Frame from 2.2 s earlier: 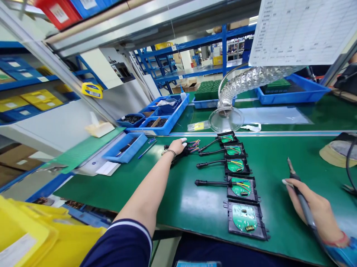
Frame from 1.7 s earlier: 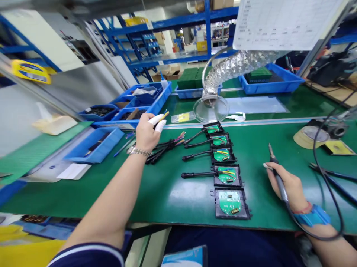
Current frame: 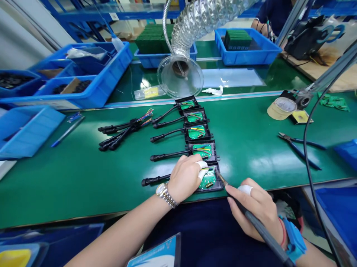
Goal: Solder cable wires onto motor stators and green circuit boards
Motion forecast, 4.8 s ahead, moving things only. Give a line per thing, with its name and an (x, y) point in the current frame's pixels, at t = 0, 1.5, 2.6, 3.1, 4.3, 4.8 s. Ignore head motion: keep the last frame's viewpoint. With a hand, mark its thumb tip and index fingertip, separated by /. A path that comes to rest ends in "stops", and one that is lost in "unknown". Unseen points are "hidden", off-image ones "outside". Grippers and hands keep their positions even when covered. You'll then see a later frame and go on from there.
soldering iron: (248, 215) (247, 208) (251, 211) (243, 189) (239, 189) (240, 190)
black cable with colored wires: (167, 177) (166, 179) (165, 180) (166, 180) (168, 180) (165, 187)
right hand: (233, 201)/(226, 187) (231, 196)/(222, 183) (235, 197)/(227, 185) (229, 190)/(228, 172) (226, 191)/(226, 172) (226, 192)/(226, 174)

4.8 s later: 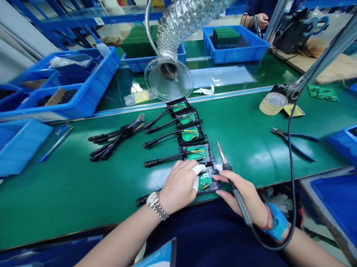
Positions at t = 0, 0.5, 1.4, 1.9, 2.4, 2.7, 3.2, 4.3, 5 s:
soldering iron: (234, 189) (234, 189) (249, 223) (245, 213) (244, 215) (243, 219) (244, 216) (234, 180) (237, 190)
black cable with colored wires: (159, 194) (161, 186) (153, 201) (153, 202) (152, 201) (152, 201) (152, 201) (157, 197) (160, 189)
left hand: (196, 176)/(205, 171) (202, 174)/(204, 174) (200, 173)/(199, 175) (202, 173)/(200, 174) (202, 173)/(200, 175) (202, 173)/(200, 175) (202, 173)/(201, 175) (200, 174)/(202, 177) (202, 178)/(202, 182)
right hand: (222, 192)/(219, 174) (221, 192)/(219, 174) (234, 209)/(225, 197) (230, 199)/(220, 190) (229, 202)/(219, 190) (229, 204)/(220, 192) (229, 202)/(220, 191) (224, 189)/(222, 175) (221, 191)/(220, 175)

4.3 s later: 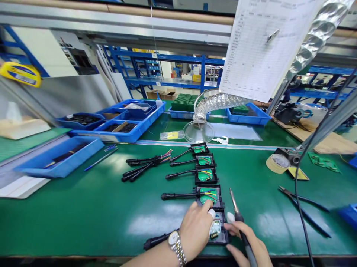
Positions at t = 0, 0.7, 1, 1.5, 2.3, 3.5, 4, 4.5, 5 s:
soldering iron: (243, 236) (247, 249) (262, 266) outside outside outside (308, 226) (318, 177) (322, 170)
black cable with colored wires: (166, 237) (171, 228) (163, 238) (163, 239) (164, 237) (165, 237) (169, 237) (172, 235) (171, 235)
left hand: (210, 220)/(211, 224) (211, 226)/(211, 231) (215, 227)/(211, 231) (212, 227)/(209, 231) (212, 226)/(208, 232) (210, 226)/(208, 232) (213, 226)/(210, 234) stops
right hand: (232, 246)/(232, 226) (229, 247)/(230, 225) (245, 255)/(241, 236) outside/(234, 251) (245, 265)/(234, 249) (254, 266)/(242, 253) (284, 209)/(284, 199) (309, 172)/(306, 169) (316, 161)/(309, 162)

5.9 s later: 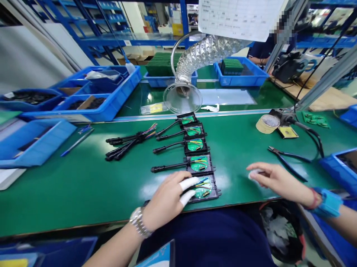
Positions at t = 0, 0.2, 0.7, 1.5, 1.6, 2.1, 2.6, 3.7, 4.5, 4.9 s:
black cable with colored wires: (150, 202) (172, 195) (171, 183) (235, 176) (238, 178) (241, 171) (220, 179) (240, 180) (238, 189) (235, 190)
black housing with green circuit board: (202, 188) (202, 188) (202, 188) (204, 188) (204, 188) (206, 190) (207, 188) (202, 190) (202, 196) (201, 198)
left hand: (192, 192)/(199, 182) (164, 204)/(169, 187) (164, 191)/(166, 176) (210, 191)/(213, 177) (212, 187)/(215, 178) (205, 184)/(212, 182) (210, 185)/(211, 187) (210, 206)/(211, 189) (205, 212)/(207, 197) (207, 217)/(205, 185)
right hand: (251, 177)/(246, 173) (235, 185)/(230, 180) (217, 198)/(203, 194) (224, 179)/(218, 176) (222, 180)/(217, 179) (215, 187)/(214, 182) (213, 178)/(217, 188) (220, 193)/(217, 192) (222, 194)/(216, 191) (171, 179)/(178, 176)

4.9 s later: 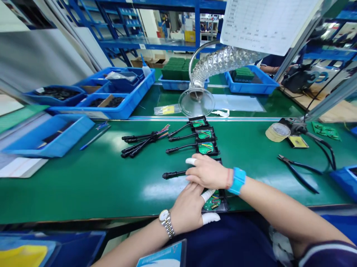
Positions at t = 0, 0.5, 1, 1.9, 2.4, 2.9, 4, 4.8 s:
black cable with colored wires: (246, 196) (242, 196) (242, 196) (242, 196) (242, 196) (242, 196) (269, 185) (262, 151)
black housing with green circuit board: (212, 200) (214, 198) (212, 199) (212, 199) (212, 199) (212, 199) (243, 168) (238, 139)
black housing with green circuit board and cable: (209, 168) (211, 172) (215, 173) (213, 174) (215, 173) (214, 175) (242, 148) (243, 129)
black housing with green circuit board and cable: (207, 148) (207, 148) (207, 148) (207, 148) (207, 148) (207, 148) (207, 148) (212, 183)
black housing with green circuit board and cable: (205, 134) (205, 134) (205, 134) (205, 134) (205, 134) (205, 134) (205, 134) (206, 163)
left hand: (219, 220)/(217, 188) (222, 202)/(217, 181) (220, 167)/(222, 167) (218, 187)/(221, 165) (221, 186)/(220, 179) (214, 187)/(219, 171) (195, 159)/(197, 150) (216, 204)/(223, 196)
right hand: (186, 179)/(191, 177) (235, 160)/(231, 156) (227, 168)/(224, 167) (229, 172)/(225, 170) (226, 173)/(228, 177) (229, 173)/(228, 176) (247, 159)/(247, 160) (200, 161)/(198, 162)

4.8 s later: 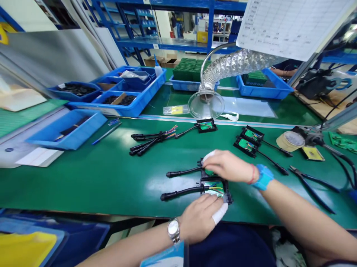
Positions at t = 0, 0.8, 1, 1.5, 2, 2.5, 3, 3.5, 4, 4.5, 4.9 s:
black housing with green circuit board and cable: (216, 191) (218, 194) (217, 194) (220, 196) (216, 197) (214, 196) (214, 197) (215, 200) (215, 199) (212, 198) (212, 198)
left hand: (220, 215)/(228, 207) (228, 199)/(231, 189) (228, 191)/(228, 189) (231, 201)/(231, 187) (223, 216)/(225, 191) (224, 213)/(228, 196) (217, 214)/(221, 199) (220, 212)/(214, 186) (221, 207)/(215, 184) (218, 183)/(224, 164) (220, 183)/(225, 174)
right hand: (207, 167)/(204, 168) (240, 189)/(236, 184) (238, 192)/(232, 186) (237, 193)/(241, 204) (234, 200)/(229, 196) (230, 203)/(230, 206) (232, 199)/(230, 201) (186, 183)/(190, 179) (238, 162)/(236, 157) (233, 173)/(230, 171) (234, 174)/(232, 176)

